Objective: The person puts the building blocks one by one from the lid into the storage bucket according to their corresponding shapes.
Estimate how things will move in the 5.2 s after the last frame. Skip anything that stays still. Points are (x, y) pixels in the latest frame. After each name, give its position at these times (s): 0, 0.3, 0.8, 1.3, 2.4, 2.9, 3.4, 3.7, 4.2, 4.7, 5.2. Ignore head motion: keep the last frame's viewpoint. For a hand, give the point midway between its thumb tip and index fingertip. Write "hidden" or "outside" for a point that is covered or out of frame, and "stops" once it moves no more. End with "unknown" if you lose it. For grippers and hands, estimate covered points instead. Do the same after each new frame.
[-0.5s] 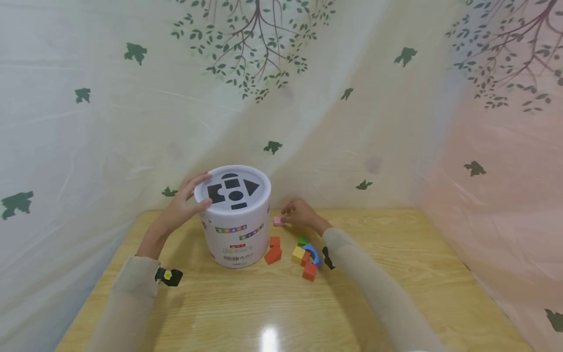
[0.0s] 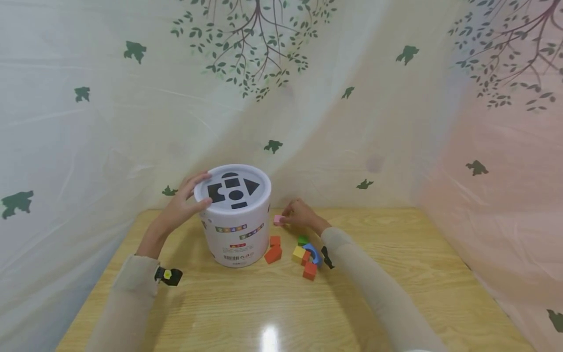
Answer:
pink semicircle block: (279, 220) (279, 220) (277, 219) (276, 223) (275, 224) (290, 206) (294, 176) (284, 161) (252, 157) (234, 166) (230, 171)
right hand: (281, 220) (279, 221) (275, 222) (277, 224) (276, 226) (290, 206) (295, 178) (285, 162) (255, 158) (236, 166) (232, 169)

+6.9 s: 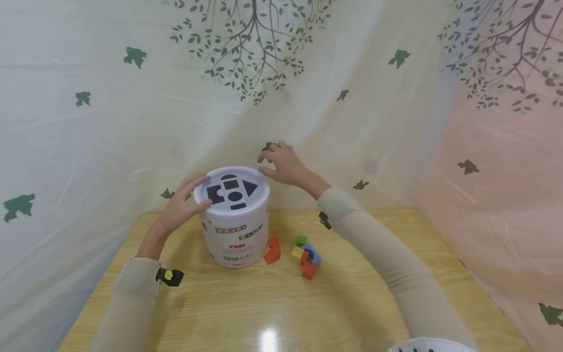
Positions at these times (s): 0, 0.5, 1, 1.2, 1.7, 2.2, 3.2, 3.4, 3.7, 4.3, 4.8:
yellow cube block: (297, 254) (297, 254) (297, 254) (297, 254) (297, 254) (297, 254) (295, 254) (295, 253) (294, 253) (293, 241) (295, 210)
right hand: (260, 166) (289, 183) (302, 216) (305, 227) (308, 242) (305, 249) (298, 255) (297, 254) (297, 253) (297, 241) (297, 211)

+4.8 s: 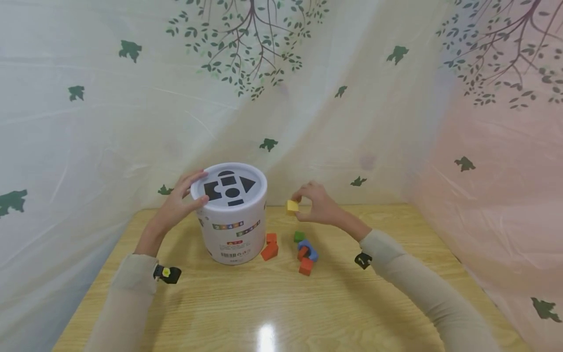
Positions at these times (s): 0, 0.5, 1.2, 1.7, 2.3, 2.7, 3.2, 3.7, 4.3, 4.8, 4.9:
yellow cube block: (292, 207) (285, 177) (248, 164) (232, 172) (228, 178) (228, 180) hidden hidden hidden hidden hidden
right hand: (294, 208) (290, 177) (252, 163) (235, 171) (231, 176) (230, 178) (234, 172) (257, 176) (290, 207) (303, 243) (305, 250)

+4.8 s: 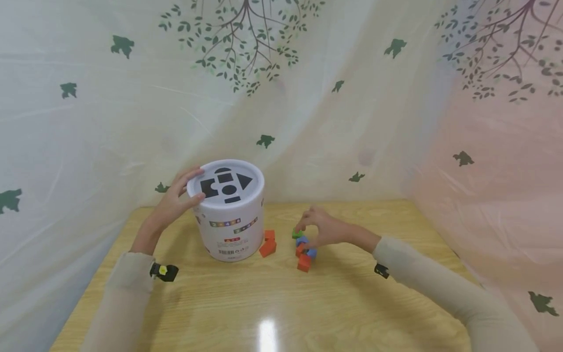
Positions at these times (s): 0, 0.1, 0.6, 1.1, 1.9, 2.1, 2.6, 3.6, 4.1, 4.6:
orange-red cube block: (304, 263) (304, 263) (303, 263) (299, 260) (293, 258) (290, 256) (291, 233) (285, 171) (252, 163) (234, 164)
right hand: (301, 240) (303, 247) (304, 263) (299, 259) (293, 258) (291, 256) (291, 233) (285, 170) (253, 163) (233, 163)

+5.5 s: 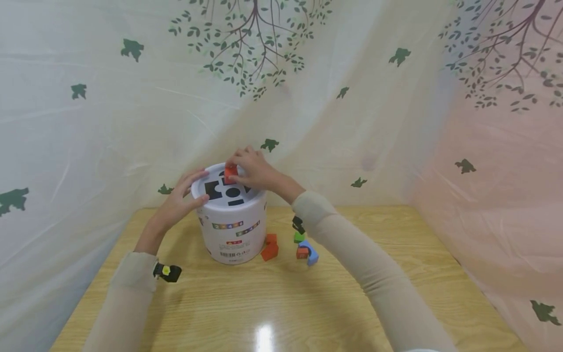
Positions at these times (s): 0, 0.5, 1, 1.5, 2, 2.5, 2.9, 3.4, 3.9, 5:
right hand: (228, 174) (228, 177) (233, 175) (243, 175) (265, 182) (279, 219) (279, 239) (277, 246) (275, 247) (275, 235)

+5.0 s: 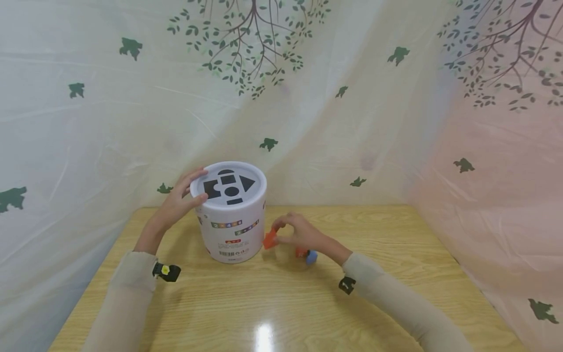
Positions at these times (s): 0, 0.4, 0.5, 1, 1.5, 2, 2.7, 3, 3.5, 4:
orange-red triangular block: (270, 241) (276, 226) (279, 215) (275, 182) (256, 178) (249, 180) hidden hidden hidden hidden
right hand: (274, 234) (277, 217) (279, 207) (273, 172) (253, 167) (245, 171) (243, 175) (243, 173) (250, 174) (265, 182)

